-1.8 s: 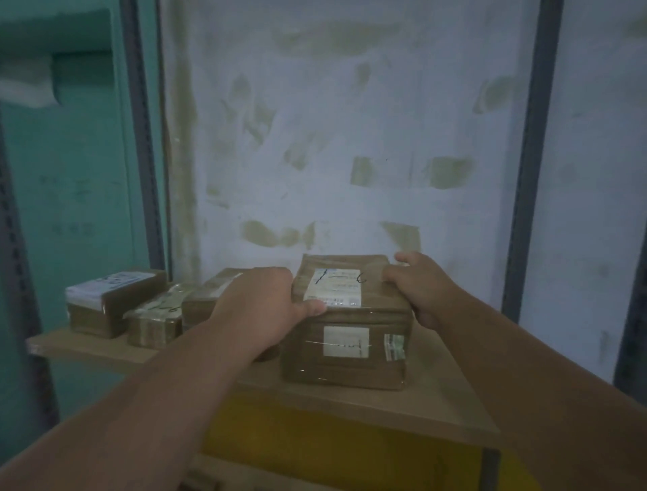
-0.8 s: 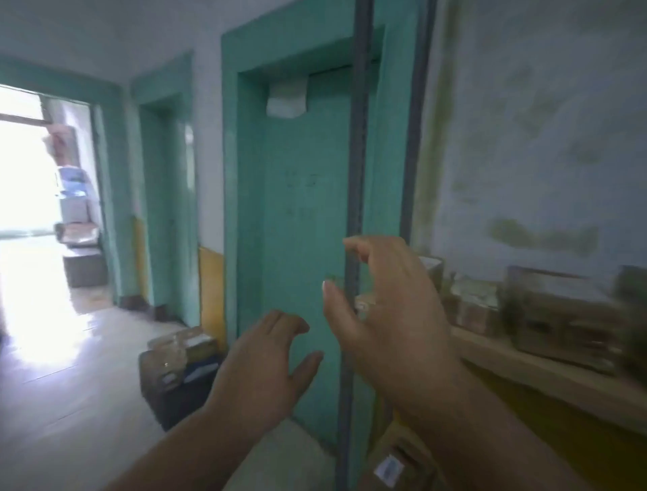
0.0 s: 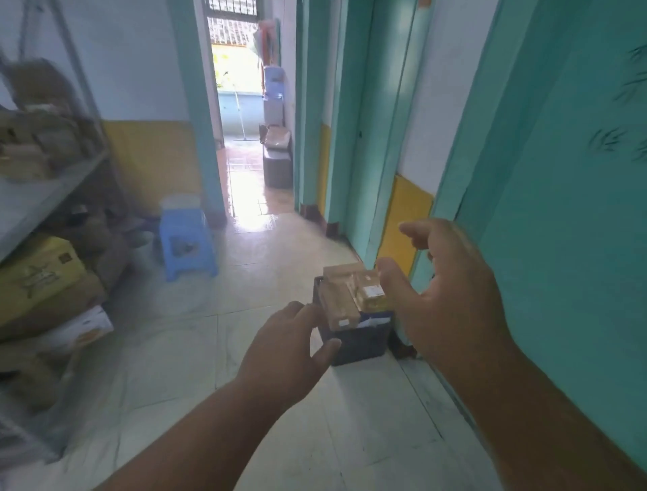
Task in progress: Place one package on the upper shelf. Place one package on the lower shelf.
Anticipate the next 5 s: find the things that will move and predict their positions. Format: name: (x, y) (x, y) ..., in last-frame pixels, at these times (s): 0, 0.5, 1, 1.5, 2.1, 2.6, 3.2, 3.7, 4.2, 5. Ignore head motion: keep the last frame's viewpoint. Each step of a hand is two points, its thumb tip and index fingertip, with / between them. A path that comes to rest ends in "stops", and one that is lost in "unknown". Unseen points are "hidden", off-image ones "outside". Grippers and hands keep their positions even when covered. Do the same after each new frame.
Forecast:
small cardboard box with cartoon print: (366, 278) (366, 278) (366, 278) (366, 278) (366, 279) (357, 253) (357, 217) (367, 232) (355, 298) outside
left hand: (342, 337)/(332, 313) (327, 225)/(327, 220) (360, 201)/(360, 197) (351, 234)/(352, 235) (355, 274)/(351, 273) (343, 250)/(344, 254) (344, 206)/(345, 207) (347, 220)/(369, 220) (329, 280)/(361, 283) outside
right hand: (379, 257)/(395, 227) (351, 169)/(363, 160) (378, 163)/(388, 159) (371, 207)/(380, 210) (374, 271)/(383, 272) (371, 240)/(370, 246) (362, 210)/(374, 216) (375, 216)/(382, 230) (345, 283)/(353, 294) unknown

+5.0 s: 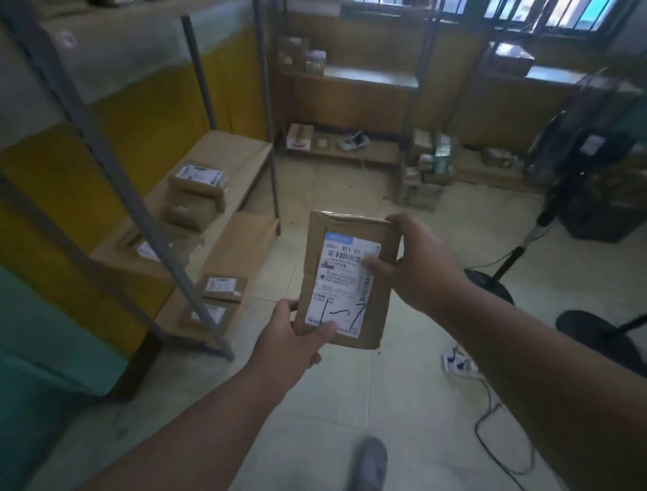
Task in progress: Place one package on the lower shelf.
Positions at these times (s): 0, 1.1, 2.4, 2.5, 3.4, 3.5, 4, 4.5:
small cardboard box with cartoon print: (347, 280) (293, 116) (222, 157) (221, 159) hidden hidden hidden hidden
left hand: (333, 322)/(313, 309) (297, 135)/(282, 135) (238, 165)/(236, 173) (235, 167)/(232, 176) (309, 234)/(303, 250) (313, 253)/(308, 272) outside unknown
right hand: (364, 258)/(381, 224) (299, 101)/(297, 81) (217, 158)/(199, 150) (218, 159)/(198, 150) (288, 198)/(264, 201) (286, 216)/(260, 219) outside unknown

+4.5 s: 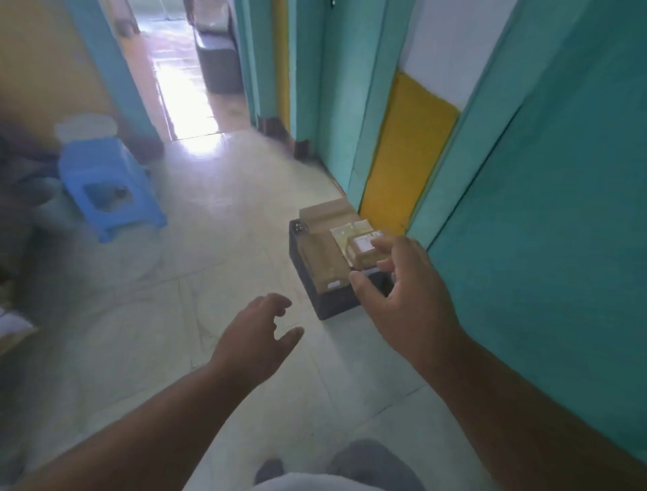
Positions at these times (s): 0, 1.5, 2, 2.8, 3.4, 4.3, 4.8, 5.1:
small cardboard box with orange mark: (367, 248) (373, 240) (372, 193) (435, 191) outside hidden hidden hidden
left hand: (302, 328)/(289, 302) (357, 239)/(352, 237) (354, 205)/(353, 200) (396, 206)/(417, 212) outside unknown
right hand: (350, 272)/(371, 242) (385, 238)/(402, 238) (384, 187)/(401, 181) (456, 184)/(509, 178) unknown

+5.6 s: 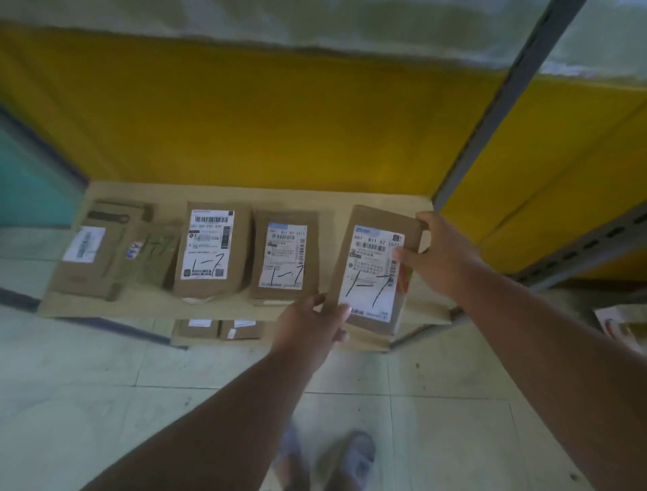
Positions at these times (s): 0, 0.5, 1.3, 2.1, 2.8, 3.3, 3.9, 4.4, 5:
small cardboard box with orange mark: (373, 270) (365, 261) (366, 255) stops
left hand: (344, 303)/(342, 305) (351, 291)/(343, 298) (228, 423)/(210, 413) outside outside outside outside outside outside
right hand: (392, 248)/(415, 214) (379, 238)/(389, 209) (239, 380)/(225, 328) unknown

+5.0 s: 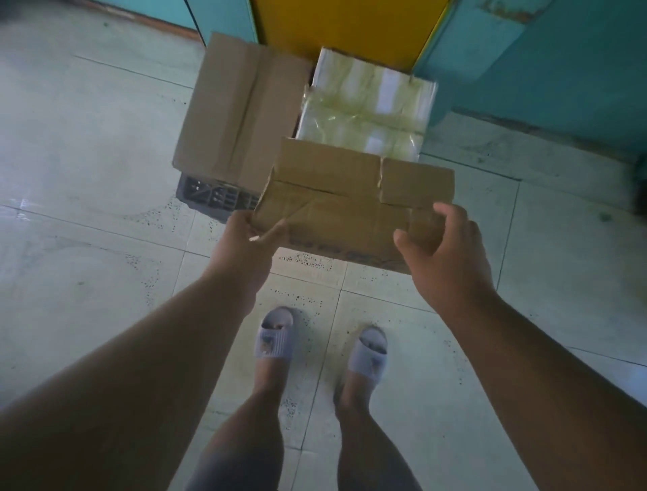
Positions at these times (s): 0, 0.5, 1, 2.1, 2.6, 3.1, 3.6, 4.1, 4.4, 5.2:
long cardboard box with blue lettering: (354, 206) (448, 183) hidden hidden hidden hidden hidden hidden hidden hidden
left hand: (291, 217)/(266, 220) outside/(5, 246) unknown

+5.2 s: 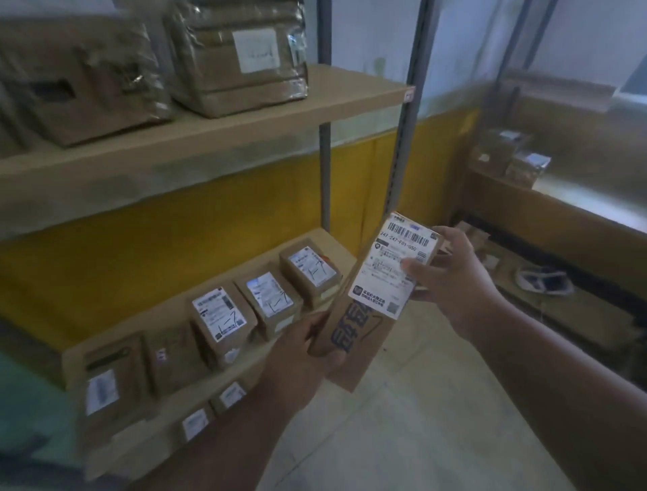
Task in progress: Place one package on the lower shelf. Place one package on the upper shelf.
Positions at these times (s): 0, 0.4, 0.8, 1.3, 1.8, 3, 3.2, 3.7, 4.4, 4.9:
long cardboard box with blue lettering: (374, 299) (377, 251) (357, 223) (342, 229) (362, 223) hidden hidden hidden hidden hidden
left hand: (339, 360)/(338, 319) (370, 299)/(361, 280) (368, 249)/(360, 248) (352, 248)/(351, 253) (357, 261)/(342, 258) unknown
right hand: (403, 265)/(426, 234) (384, 222)/(400, 186) (359, 209)/(351, 198) (350, 233)/(344, 232) (363, 224)/(357, 213) unknown

